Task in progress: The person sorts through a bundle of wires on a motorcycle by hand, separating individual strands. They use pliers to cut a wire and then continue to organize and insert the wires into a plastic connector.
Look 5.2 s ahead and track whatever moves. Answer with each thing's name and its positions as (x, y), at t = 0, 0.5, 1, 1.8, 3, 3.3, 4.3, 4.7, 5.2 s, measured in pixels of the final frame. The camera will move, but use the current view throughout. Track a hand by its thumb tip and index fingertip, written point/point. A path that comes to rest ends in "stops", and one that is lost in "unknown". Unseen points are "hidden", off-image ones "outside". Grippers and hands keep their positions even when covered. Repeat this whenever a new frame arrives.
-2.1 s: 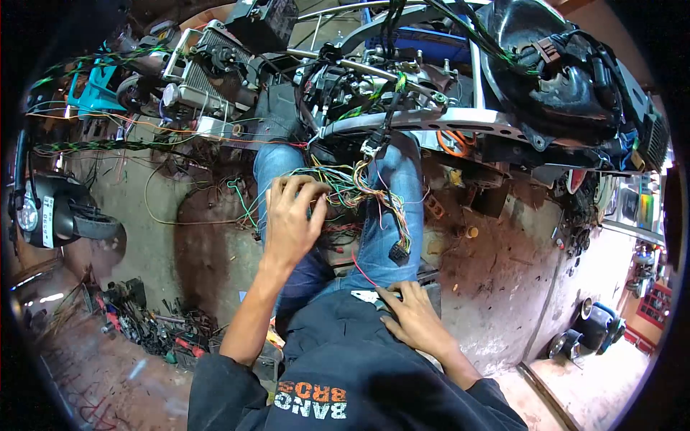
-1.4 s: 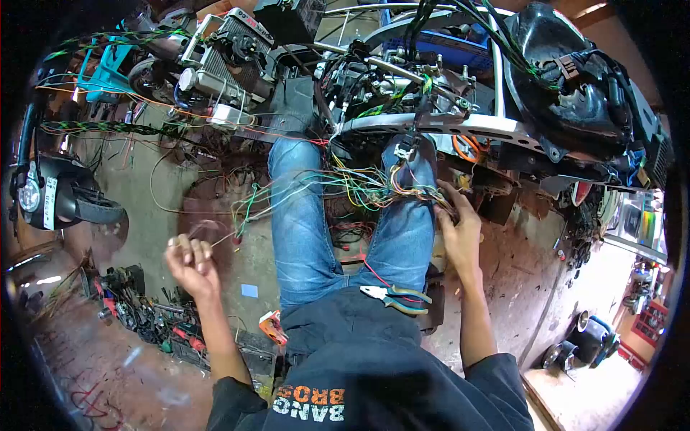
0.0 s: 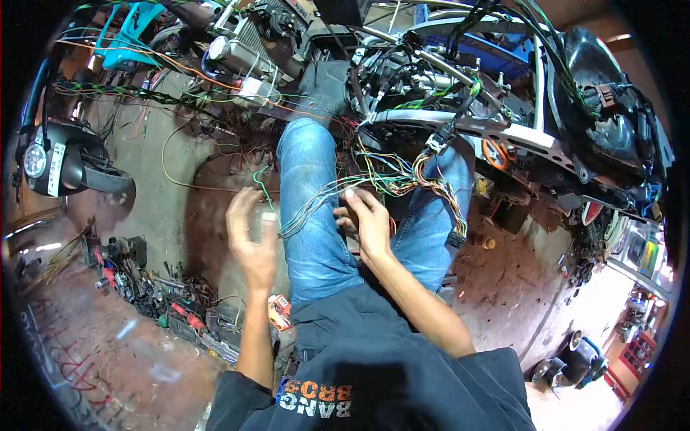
multicolored wire bundle with black connector: (394, 181) (394, 181) (395, 184) (408, 185) (442, 209) (437, 212) (450, 217) (444, 214) (451, 204)
left hand: (274, 215)/(256, 193) (267, 197)/(277, 208) (255, 183)/(264, 195) (377, 207)/(371, 199) (389, 203)/(392, 199) (391, 204)/(393, 200) (417, 205)/(423, 207) (406, 204)/(413, 207) (400, 203)/(416, 199)
right hand: (349, 192)/(344, 191) (362, 198)/(353, 202) (372, 222)/(364, 226) (368, 234)/(362, 228) (485, 243)/(483, 228) (489, 239)/(479, 232) (488, 252)/(481, 239) (466, 274)/(476, 255) (512, 243)/(518, 230)

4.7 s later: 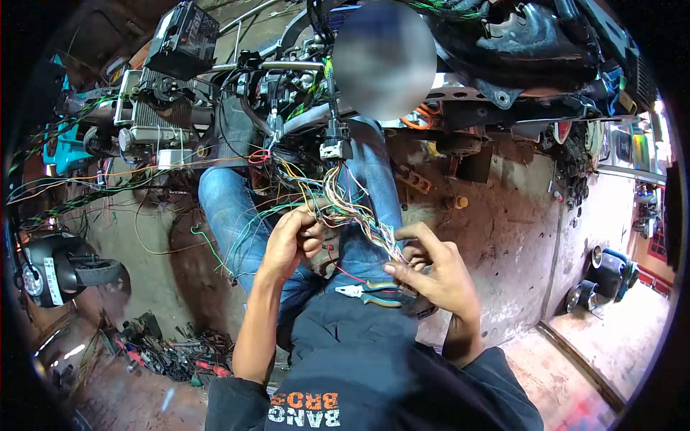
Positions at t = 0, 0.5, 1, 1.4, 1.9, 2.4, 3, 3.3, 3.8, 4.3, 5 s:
multicolored wire bundle with black connector: (347, 212) (354, 198) (348, 200) (341, 199) (334, 202) (333, 202) (338, 194) (341, 193) (337, 198) (321, 213) (330, 212)
left hand: (310, 216)/(319, 216) (308, 215)/(328, 203) (299, 216)/(317, 205) (295, 217)/(315, 208) (282, 217)/(286, 221) (281, 210)/(283, 222) (334, 247)/(317, 216) (367, 240)/(362, 221) (353, 262)/(351, 239) (348, 289)/(340, 255) (331, 285)/(330, 253)
right hand: (388, 268)/(398, 242) (436, 215)/(441, 197) (368, 218)/(356, 214) (367, 211)/(366, 207) (414, 200)/(402, 194) (371, 202)/(380, 205) (378, 194)/(375, 197) (379, 197)/(374, 199) (377, 198)/(370, 201) (345, 217)/(347, 221) (363, 215)/(355, 217)

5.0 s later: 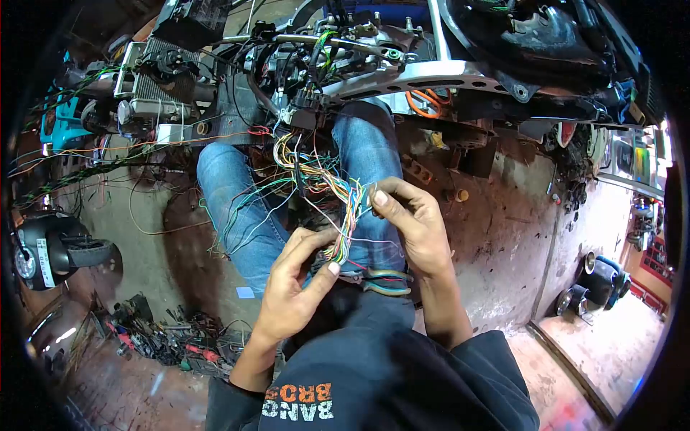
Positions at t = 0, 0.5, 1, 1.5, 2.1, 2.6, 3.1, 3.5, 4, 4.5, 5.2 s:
multicolored wire bundle with black connector: (341, 192) (331, 195) (333, 190) (327, 184) (320, 186) (312, 189) (311, 190) (316, 189) (320, 192) (318, 191) (312, 194)
left hand: (337, 269)/(338, 235) (346, 274)/(339, 240) (340, 267)/(331, 251) (335, 250)/(325, 237) (324, 245)/(321, 241) (291, 253)/(301, 236) (290, 261)/(291, 254) (288, 243)/(301, 241) (282, 273)/(293, 269) (306, 276)/(311, 266) (286, 266)/(295, 267)
right hand: (376, 196)/(366, 198) (355, 213)/(355, 206) (358, 210)/(355, 206) (348, 206)/(347, 204) (338, 214)/(340, 210) (330, 206)/(328, 205) (333, 202)/(329, 203) (337, 209)/(336, 212) (347, 208)/(343, 208) (345, 205)/(342, 205) (330, 232)/(326, 227)

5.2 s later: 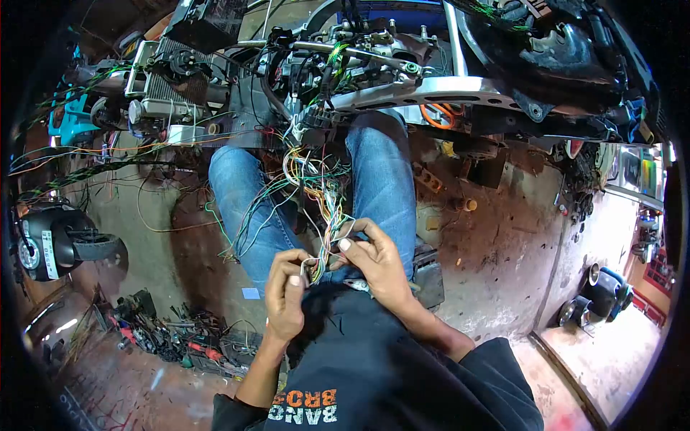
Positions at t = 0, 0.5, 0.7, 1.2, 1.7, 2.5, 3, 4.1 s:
multicolored wire bundle with black connector: (326, 205) (274, 205) (269, 206) (269, 219) (223, 207) (202, 199) (194, 193) (201, 199)
left hand: (298, 275)/(306, 275) (219, 245)/(229, 251) (218, 245)/(226, 250) (194, 265)/(213, 276) (129, 248)/(145, 258) (112, 243)/(127, 250) (98, 234)/(110, 243) (103, 242)/(117, 247)
right hand: (342, 243)/(338, 237) (312, 258)/(297, 248) (315, 248)/(302, 238) (328, 228)/(322, 219) (328, 223)/(323, 208) (324, 191)/(312, 184) (309, 215)/(313, 193) (300, 229)/(297, 227)

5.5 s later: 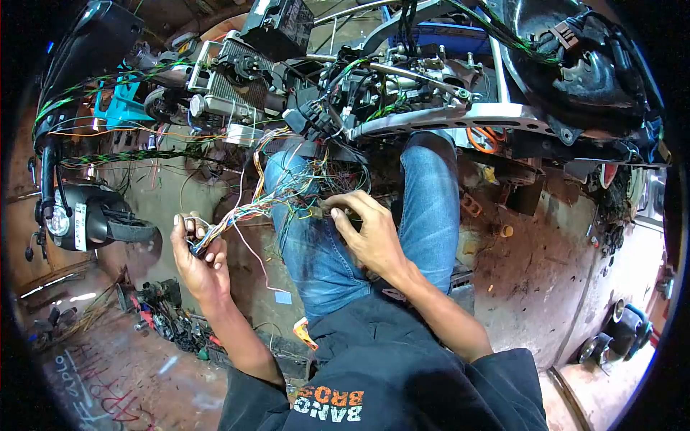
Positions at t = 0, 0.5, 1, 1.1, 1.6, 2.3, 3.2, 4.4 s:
multicolored wire bundle with black connector: (270, 199) (298, 224) (308, 226) (308, 228) (314, 230) (331, 234) (361, 239) (355, 239)
left hand: (174, 219)/(189, 233) (207, 262)/(223, 271) (217, 270)/(233, 277) (219, 273)/(236, 277) (226, 277)/(241, 281) (231, 272)/(244, 280) (291, 286)/(299, 291) (308, 304)/(313, 296)
right hand: (337, 214)/(333, 203) (326, 224)/(323, 210) (344, 256)/(348, 243) (346, 264)/(351, 246) (336, 270)/(335, 251) (342, 290)/(342, 274) (377, 298)/(380, 293) (377, 270)/(377, 255)

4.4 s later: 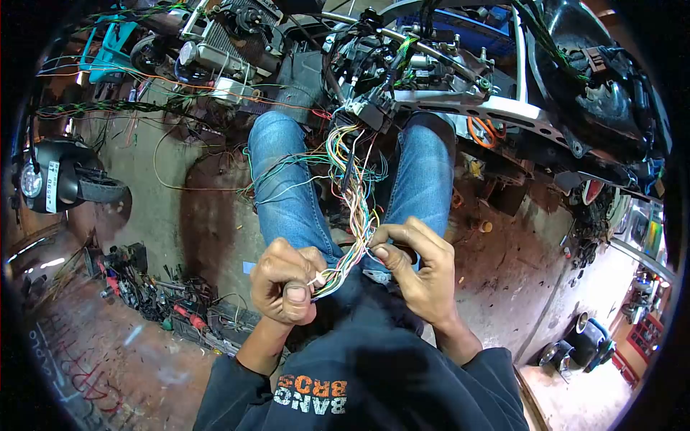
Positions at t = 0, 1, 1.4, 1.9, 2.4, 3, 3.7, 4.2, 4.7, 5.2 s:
multicolored wire bundle with black connector: (358, 215) (350, 212) (356, 205) (340, 205) (333, 211) (342, 197) (347, 210) (359, 216) (363, 216) (368, 215)
left hand: (301, 288)/(305, 277) (263, 244)/(284, 257) (272, 209)/(287, 236) (286, 209)/(296, 219) (288, 219)/(296, 225) (302, 224)/(302, 201) (274, 195)/(302, 209) (286, 206)/(298, 220) (289, 239)/(293, 228) (287, 261)/(292, 239)
right hand: (376, 252)/(377, 235) (356, 250)/(357, 238) (362, 239)/(363, 227) (356, 214)/(356, 198) (353, 214)/(350, 206) (349, 220)/(354, 194) (371, 215)/(357, 215) (359, 262)/(361, 227) (354, 260)/(372, 227) (357, 256)/(384, 240)

